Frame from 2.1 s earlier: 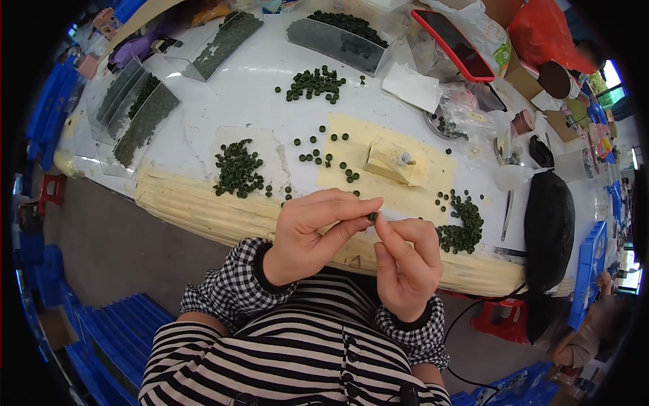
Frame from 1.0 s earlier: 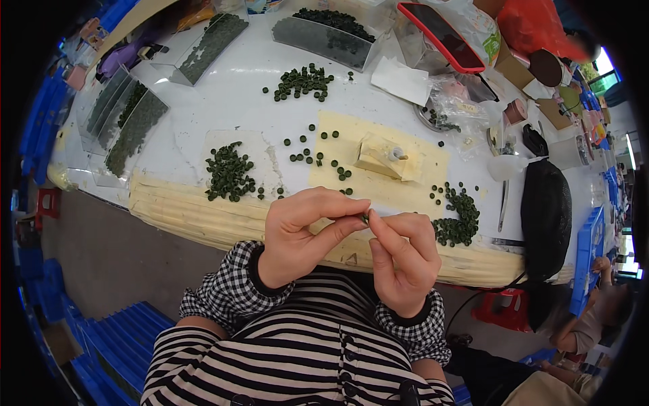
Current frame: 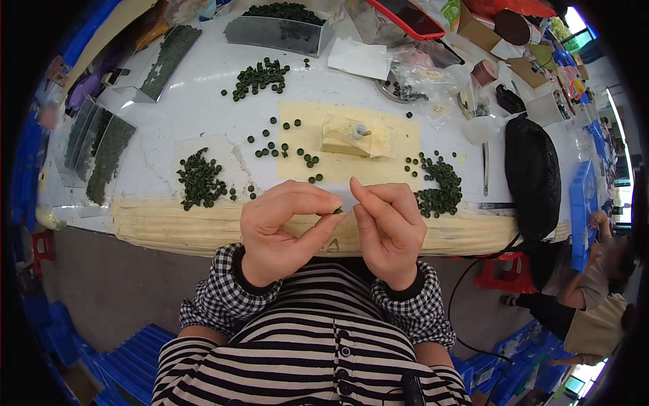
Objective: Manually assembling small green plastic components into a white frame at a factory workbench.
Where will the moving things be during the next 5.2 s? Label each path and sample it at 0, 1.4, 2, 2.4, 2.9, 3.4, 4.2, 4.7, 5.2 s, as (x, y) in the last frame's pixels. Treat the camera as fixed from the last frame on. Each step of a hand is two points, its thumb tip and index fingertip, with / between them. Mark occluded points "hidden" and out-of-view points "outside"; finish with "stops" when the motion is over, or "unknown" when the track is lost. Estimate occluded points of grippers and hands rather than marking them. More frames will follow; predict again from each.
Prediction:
small green plastic wheel: (338, 211) (327, 186) (292, 203) (300, 178) (295, 173) (290, 167) stops
green plastic wheel half: hidden hidden hidden hidden hidden hidden hidden (296, 193) (330, 210)
green plastic disc: hidden hidden hidden hidden hidden hidden (375, 205) (415, 199) hidden
left hand: (334, 216)/(333, 203) (317, 195)/(329, 173) (287, 211)/(286, 198) (297, 187)/(298, 174) (300, 203)/(327, 184) (267, 226)/(269, 209) (269, 197)/(263, 189) (283, 177)/(307, 174) (316, 206)/(335, 204)

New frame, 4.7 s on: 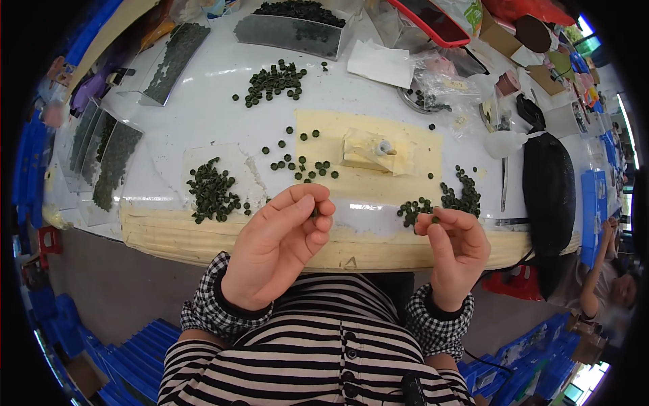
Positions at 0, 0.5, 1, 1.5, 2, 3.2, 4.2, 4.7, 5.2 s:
green plastic wheel half: (314, 212) (350, 231) (334, 214) (348, 206) (356, 207) stops
green plastic disc: hidden hidden (399, 209) (366, 210) stops
left hand: (301, 196)/(326, 192) (335, 227)/(354, 224) (320, 213)/(335, 203) (332, 212)/(348, 193) (344, 214)/(354, 198) (345, 219)/(351, 198) (347, 218)/(351, 198) (350, 211)/(353, 196) (347, 218)/(352, 203)
right hand: (429, 229)/(434, 212) (387, 240)/(393, 228) (406, 215)/(409, 210) (367, 214)/(373, 207) (361, 212)/(370, 203) (360, 227)/(362, 204) stops

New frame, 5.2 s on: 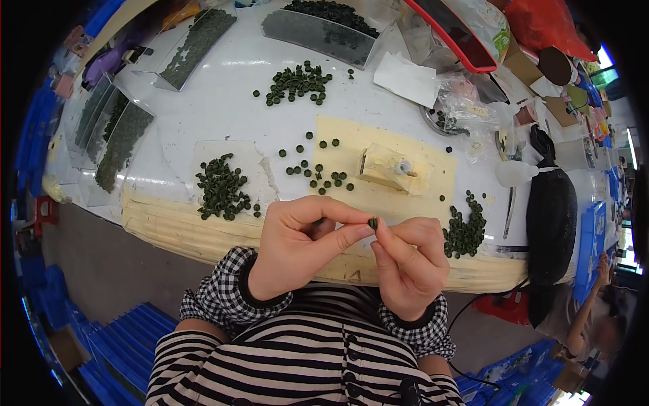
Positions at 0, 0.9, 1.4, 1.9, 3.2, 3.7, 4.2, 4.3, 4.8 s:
green plastic wheel half: (371, 223) (373, 230) (373, 232) (373, 230) (361, 211) (364, 212) (365, 212) (363, 210) (369, 219)
thin wooden glue stick: (411, 174) (411, 174) (411, 174) (411, 174) (419, 173) (392, 211) (392, 210) (419, 188) (410, 169)
left hand: (358, 232)/(365, 217) (357, 237)/(365, 223) (359, 241)/(367, 227) (360, 238)/(369, 224) (344, 214)/(362, 208) (348, 213)/(366, 206) (349, 214)/(365, 205) (350, 217)/(361, 202) (356, 230)/(362, 208)
right hand: (369, 242)/(375, 219) (371, 247)/(377, 228) (372, 249)/(376, 228) (371, 247)/(374, 229) (428, 187)/(438, 171) (418, 209)/(415, 200) (421, 207)/(419, 196) (435, 191)/(440, 184) (411, 176)/(420, 160)

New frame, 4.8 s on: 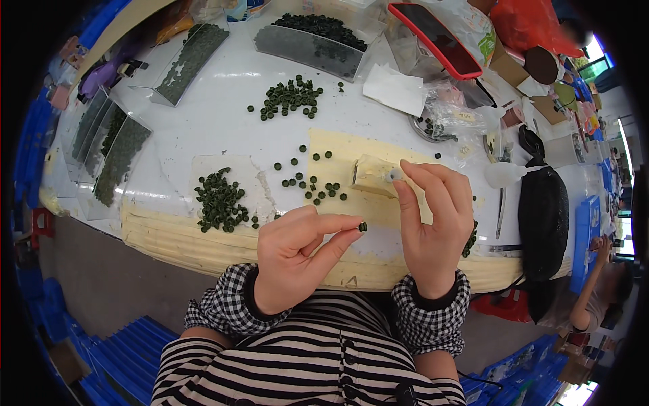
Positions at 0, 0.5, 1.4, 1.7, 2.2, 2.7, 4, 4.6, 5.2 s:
green plastic wheel half: (362, 226) (358, 226) (359, 227) (360, 228) (337, 215) (332, 210) stops
left hand: (351, 238)/(355, 217) (347, 236)/(352, 215) (348, 235)/(358, 217) (348, 234)/(357, 218) (325, 220)/(333, 209) (262, 186)/(270, 158) (340, 220)/(363, 206) (342, 226)/(359, 217) (351, 230)/(364, 215)
right hand: (401, 184)/(409, 169) (369, 244)/(371, 222) (363, 249)/(363, 226) (363, 247)/(364, 227) (423, 232)/(431, 219) (409, 240)/(411, 229) (398, 247)/(406, 239) (389, 253)/(399, 246) (383, 255)/(393, 247)

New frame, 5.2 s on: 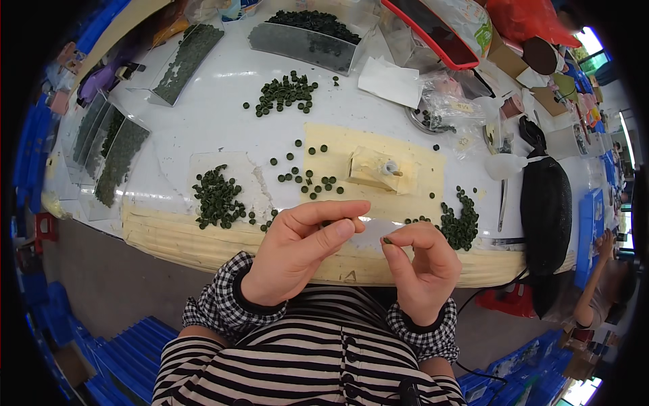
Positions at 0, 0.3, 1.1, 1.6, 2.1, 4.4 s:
green plastic wheel half: (352, 222) (360, 233) (365, 237) (365, 232) (367, 230) (367, 236)
green plastic disc: (387, 241) (390, 239) (370, 238) (367, 233) (370, 230) (369, 236)
left hand: (347, 224)/(361, 207) (352, 238)/(363, 224) (354, 244)/(362, 229) (356, 234)/(363, 222) (357, 240)/(362, 217) (352, 243)/(360, 229)
right hand: (382, 249)/(391, 240) (385, 247)/(390, 237) (366, 246)/(376, 237) (364, 245)/(372, 233) (366, 249)/(373, 231) unknown

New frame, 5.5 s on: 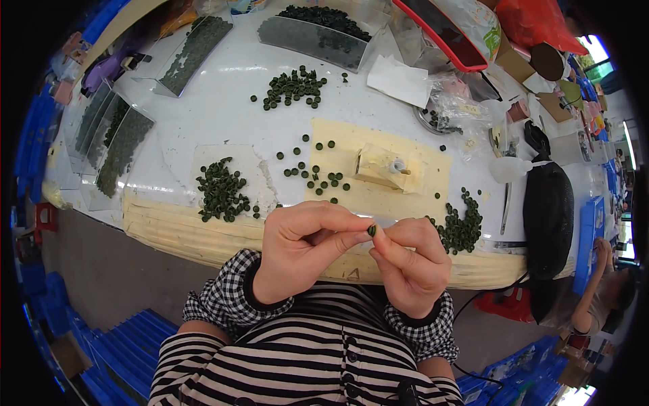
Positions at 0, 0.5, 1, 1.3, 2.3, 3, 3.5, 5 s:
green plastic wheel half: (371, 230) (371, 231) (361, 211) (359, 212) (363, 213) (350, 216) (352, 226) hidden
thin wooden glue stick: (405, 171) (405, 171) (405, 171) (428, 186) (389, 211) (402, 167) (402, 172) hidden
left hand: (355, 239)/(364, 225) (357, 238)/(369, 221) (344, 213)/(362, 204) (342, 214)/(362, 205) (344, 214)/(367, 203) (340, 225)/(343, 207) (337, 232)/(349, 218) (336, 206)/(353, 197)
right hand: (367, 249)/(370, 230) (368, 251)/(371, 231) (410, 184)/(419, 164) (436, 196)/(448, 184) (407, 210)/(407, 197) (406, 173)/(414, 160) (427, 200)/(439, 183) (407, 239)/(409, 218)

